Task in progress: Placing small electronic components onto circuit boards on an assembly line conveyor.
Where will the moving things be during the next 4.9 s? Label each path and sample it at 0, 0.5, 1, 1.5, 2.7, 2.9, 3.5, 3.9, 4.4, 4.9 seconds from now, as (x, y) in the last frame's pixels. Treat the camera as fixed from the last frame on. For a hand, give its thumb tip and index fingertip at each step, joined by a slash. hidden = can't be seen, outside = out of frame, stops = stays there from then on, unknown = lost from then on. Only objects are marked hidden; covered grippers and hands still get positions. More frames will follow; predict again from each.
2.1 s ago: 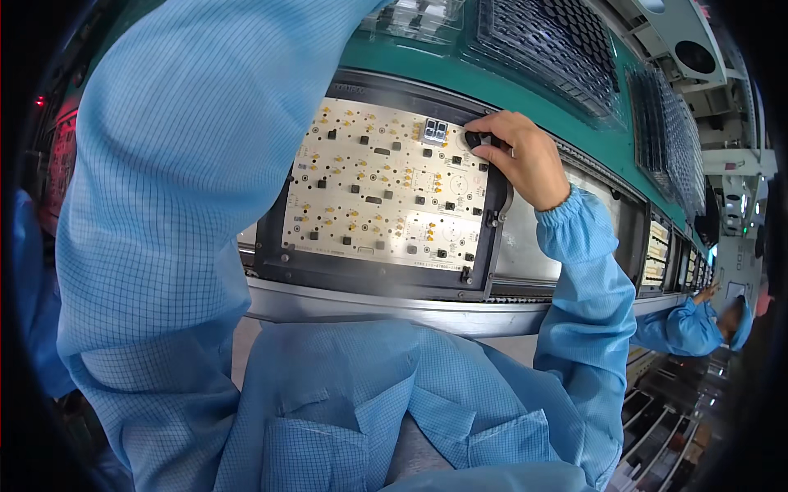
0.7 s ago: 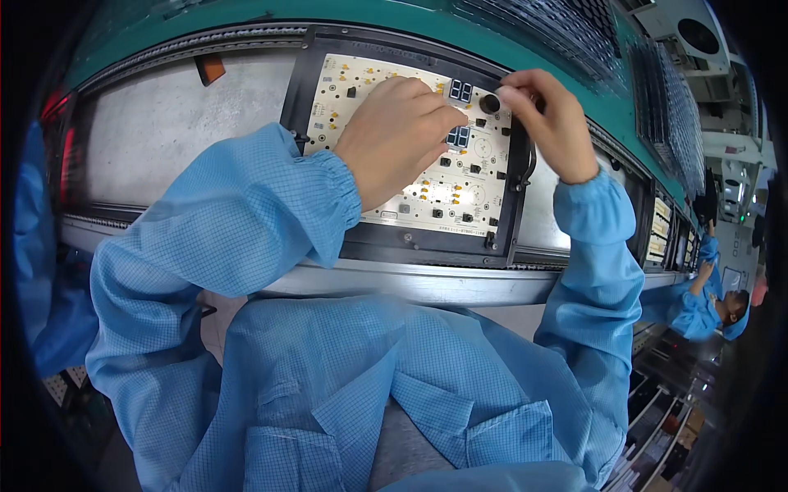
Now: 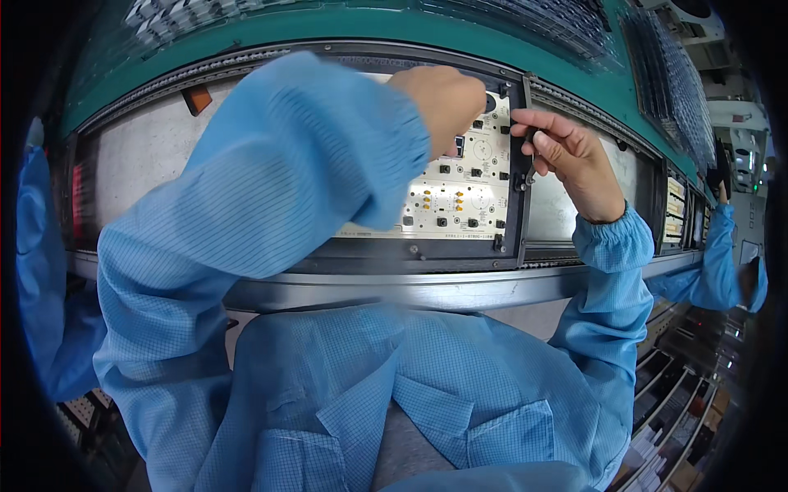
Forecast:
round black buzzer: (531, 135) (513, 155) (501, 155) (491, 157) (502, 152) (507, 150) (489, 148) stops
round black buzzer: hidden hidden hidden hidden hidden hidden hidden hidden (586, 139) (512, 186)
two-digit LED display: hidden hidden hidden hidden (367, 234) (373, 232) (306, 207) (446, 189) (442, 197) (441, 185)
left hand: (452, 140)/(452, 123) outside outside unknown
right hand: (535, 133)/(521, 120) (520, 169)/(513, 146) (517, 168)/(506, 144) (520, 168)/(511, 145) (535, 163)/(524, 138) (538, 161)/(528, 137) (619, 41)/(625, 39) (627, 47)/(630, 40) (585, 154)/(581, 122) (519, 207)/(509, 179)

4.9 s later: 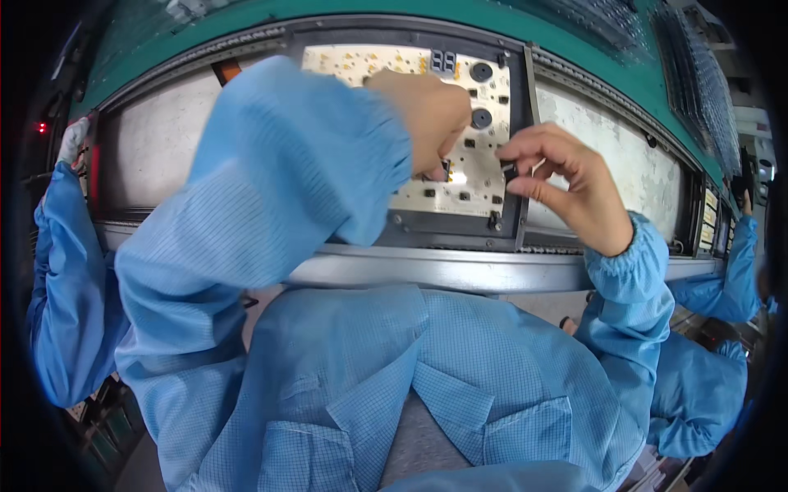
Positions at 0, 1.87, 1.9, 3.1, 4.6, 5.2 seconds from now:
circuit board panel in black carrier: (404, 127) (404, 127) (404, 127) (652, 196) (701, 222) (701, 222)
circuit board panel in black carrier: hidden hidden hidden (70, 188) (102, 166) (115, 166)
two-digit LED display: (441, 170) (479, 179) (479, 179) hidden hidden hidden
two-digit LED display: hidden hidden hidden outside (117, 187) (136, 194)
clear tray of black buzzers: hidden hidden hidden outside (578, 7) outside
left hand: (439, 172)/(437, 150) outside outside outside (116, 187)/(110, 186) (141, 195)/(132, 186)
right hand: (517, 193)/(505, 161) (510, 196)/(517, 169) (505, 197)/(511, 169) (676, 166)/(689, 154) (669, 103)/(637, 95) (601, 23)/(558, 11)

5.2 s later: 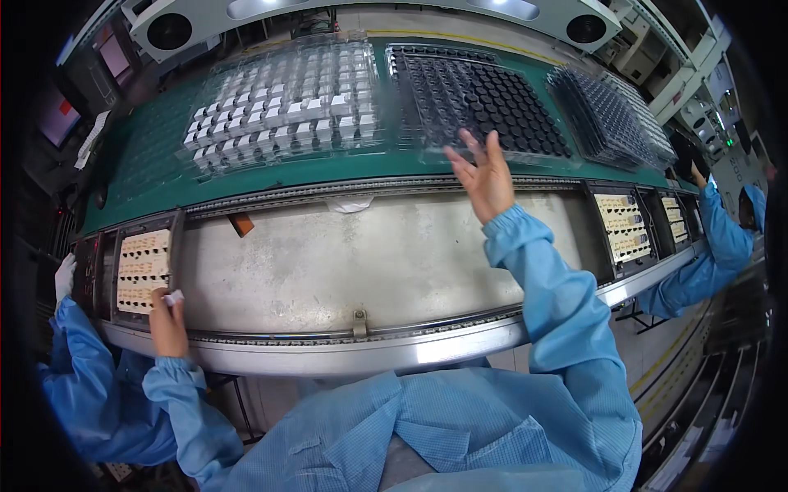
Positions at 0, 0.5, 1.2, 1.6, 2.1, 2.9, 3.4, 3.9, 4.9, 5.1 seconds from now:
circuit board panel in black carrier: (144, 271) (245, 265) (341, 251) stops
two-digit LED display: (174, 298) (323, 319) (344, 239) (345, 215) (359, 209) (355, 201) (363, 207) stops
clear tray of black buzzers: (483, 108) (465, 94) (473, 111) (474, 117) (399, 103) stops
left hand: (175, 301)/(165, 291) (316, 331)/(319, 307) (347, 253)/(349, 227) (345, 224)/(338, 209) (355, 220)/(353, 202) (349, 205)/(347, 196) (309, 95)/(313, 83) (344, 92)/(351, 82) (322, 179)/(330, 174) (324, 201)/(327, 188)
right hand: (497, 133)/(472, 131) (437, 92)/(403, 111) (523, 132)/(528, 152) (476, 124)/(466, 142) (450, 129)/(443, 155) (431, 226)/(430, 244) (433, 103)/(431, 82) (466, 112)/(469, 101) (453, 107)/(453, 95) (432, 147)/(427, 134)

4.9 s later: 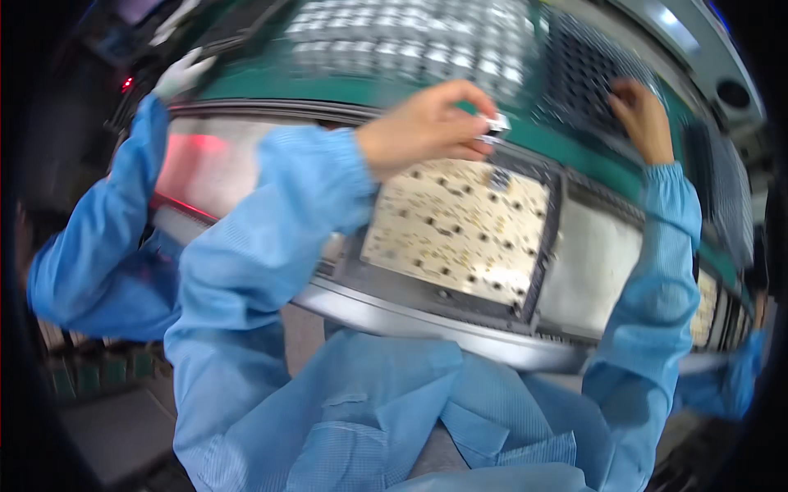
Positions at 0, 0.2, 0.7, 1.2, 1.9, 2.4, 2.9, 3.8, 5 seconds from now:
two-digit LED display: (495, 127) (486, 136) (496, 192) (507, 196) stops
two-digit LED display: hidden hidden hidden hidden hidden hidden hidden (378, 8) (506, 209)
round black buzzer: hidden (596, 132) (559, 190) (563, 191) (543, 171) (537, 175) (538, 169) stops
round black buzzer: hidden hidden hidden hidden hidden hidden hidden (610, 108) (538, 207)
left hand: (490, 120)/(494, 117) (478, 145)/(482, 131) (479, 204)/(495, 183) (488, 206)/(503, 190) (498, 141)/(494, 133) (451, 6)/(450, 2) (446, 21)/(447, 20) (380, 6)/outside (499, 210)/(509, 192)
right hand: (616, 103)/(618, 91) (597, 137)/(594, 120) (562, 199)/(555, 182) (564, 198)/(556, 178) (547, 181)/(542, 164) (549, 183)/(541, 168) (563, 171)/(560, 150) (606, 111)/(611, 106) (544, 218)/(540, 198)

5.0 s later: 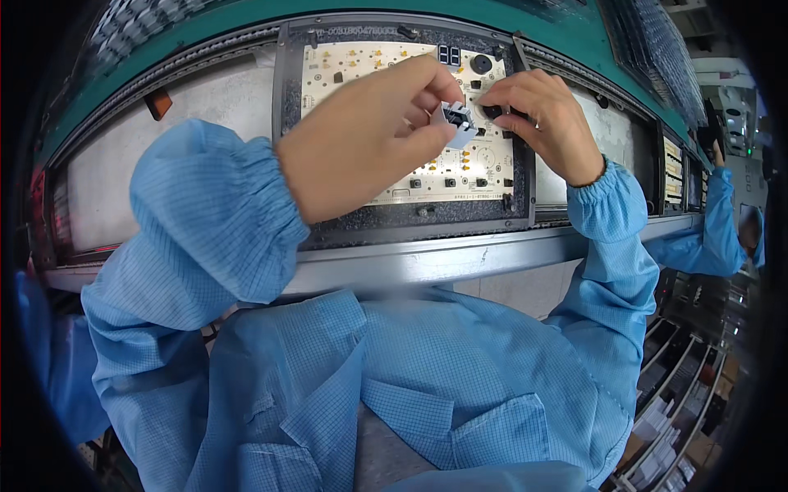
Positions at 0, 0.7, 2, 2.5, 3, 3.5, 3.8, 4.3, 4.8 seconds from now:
two-digit LED display: (454, 124) (453, 164) (461, 161) (464, 131) (454, 117) (455, 130) (465, 142) stops
round black buzzer: (492, 109) (491, 106) (487, 90) stops
round black buzzer: hidden hidden hidden hidden hidden (503, 137) (506, 147) (513, 149) (522, 152)
left hand: (448, 131)/(454, 102) (466, 167)/(464, 179) (436, 177)/(470, 147) (443, 154)/(464, 114) (439, 145)/(459, 116) (447, 119)/(449, 99) (407, 119)/(427, 95) (311, 128)/(324, 102) (316, 130)/(333, 109)
right hand: (502, 121)/(491, 97) (510, 112)/(496, 93) outside outside outside (510, 150)/(504, 123) (512, 160)/(507, 134) (522, 162)/(513, 135) (518, 159)/(526, 140)

